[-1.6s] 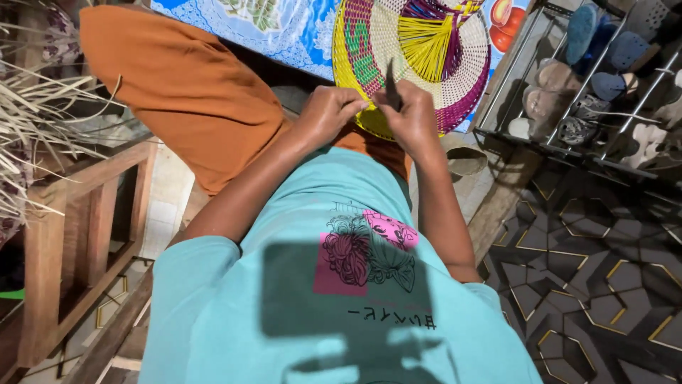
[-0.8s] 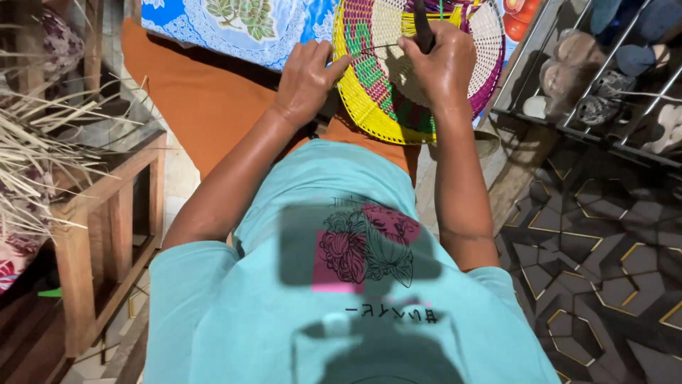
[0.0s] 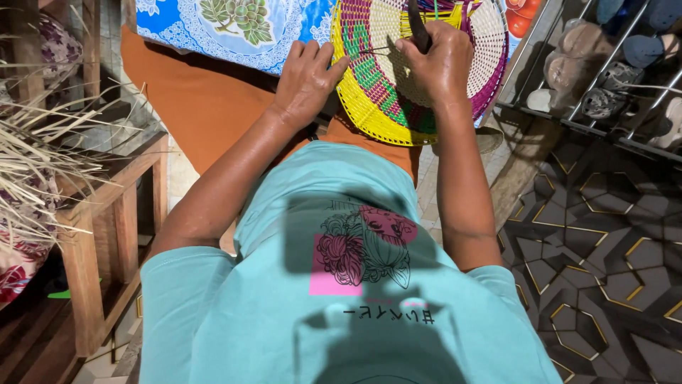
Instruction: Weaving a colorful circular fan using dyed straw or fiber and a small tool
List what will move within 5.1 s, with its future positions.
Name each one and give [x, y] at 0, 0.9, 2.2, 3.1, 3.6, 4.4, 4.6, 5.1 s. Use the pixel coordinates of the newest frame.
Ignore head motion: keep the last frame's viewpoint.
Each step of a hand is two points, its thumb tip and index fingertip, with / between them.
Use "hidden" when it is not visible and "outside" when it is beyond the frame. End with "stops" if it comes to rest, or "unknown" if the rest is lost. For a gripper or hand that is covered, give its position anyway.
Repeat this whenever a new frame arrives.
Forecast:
dark-bladed knife: [417, 26] [409, 18] [367, 27] stops
green straw strand: [436, 10] [427, 6] [343, 62] [346, 59] [286, 83] [333, 65] [291, 85] [341, 62]
left hand: [336, 61]/[347, 54] [335, 61]/[346, 54] [328, 66]/[325, 76] [335, 61]/[313, 72] [207, 106]/[191, 126] [304, 74]/[285, 85] [221, 108]/[202, 127] [336, 62]/[318, 76]
right hand: [397, 39]/[425, 54] [390, 37]/[418, 45] [365, 49]/[384, 48] [364, 49]/[381, 45] [371, 45]/[390, 52] [370, 47]/[387, 50] [371, 48]/[387, 49] [367, 44]/[383, 47]

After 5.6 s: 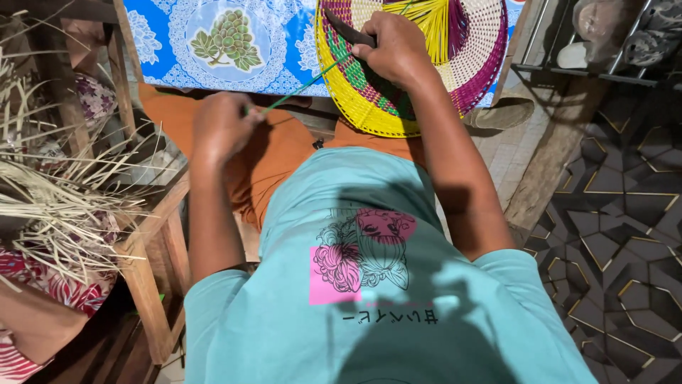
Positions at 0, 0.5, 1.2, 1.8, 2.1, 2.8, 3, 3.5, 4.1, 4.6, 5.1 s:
green straw strand: [298, 90] [327, 65] [297, 88] [328, 68] [324, 71] [318, 75] [318, 76] [317, 75] [326, 69] [331, 64] [330, 64]
left hand: [260, 111]/[252, 123] [325, 67]/[307, 82] [263, 110]/[253, 119] [317, 73]/[309, 87] [310, 75]/[303, 89] [303, 84]/[294, 94] [302, 85]/[295, 93] [300, 84]/[291, 94] [319, 75]/[305, 86] [325, 62]/[316, 72] [324, 65]/[312, 76]

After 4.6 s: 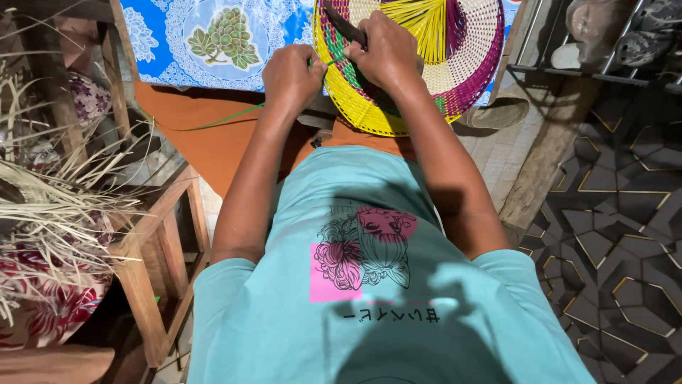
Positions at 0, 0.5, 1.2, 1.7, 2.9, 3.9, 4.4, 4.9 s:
dark-bladed knife: [345, 27] [345, 27] [348, 24] [347, 25] [350, 78] [365, 62] [373, 42] [380, 25]
green straw strand: [329, 64] [329, 64] [328, 66] [328, 66] [324, 68] [334, 87] [383, 46] [416, 23]
left hand: [324, 62]/[315, 72] [323, 66]/[311, 76] [320, 67]/[310, 77] [316, 68]/[309, 78] [309, 72]/[299, 78] [320, 95]/[314, 110] [311, 89]/[305, 100] [330, 53]/[321, 61]
right hand: [347, 45]/[363, 43] [347, 46]/[363, 44] [352, 43]/[365, 43] [352, 45]/[365, 43] [366, 91]/[346, 65] [347, 73]/[346, 49] outside [364, 44]/[377, 46]

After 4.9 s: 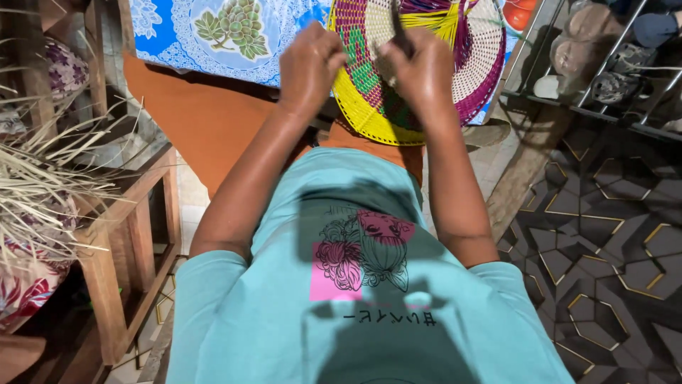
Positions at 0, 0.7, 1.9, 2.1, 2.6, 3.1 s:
dark-bladed knife: [400, 30] [405, 22] outside outside [366, 19] [364, 18]
green straw strand: [438, 33] [480, 11] outside [497, 3] [495, 8] [456, 31]
thin metal weaving needle: hidden [368, 42] [371, 38] [368, 40] [344, 50] [287, 71]
left hand: [346, 51]/[336, 57] [333, 57]/[344, 49] [326, 51]/[340, 45] [329, 51]/[339, 43] [333, 51]/[313, 58] [276, 78]/[272, 78]
right hand: [382, 46]/[394, 50] [390, 34]/[410, 42] [386, 31]/[410, 36] [387, 31]/[408, 39] [362, 38]/[378, 45] [346, 46]/[379, 44]

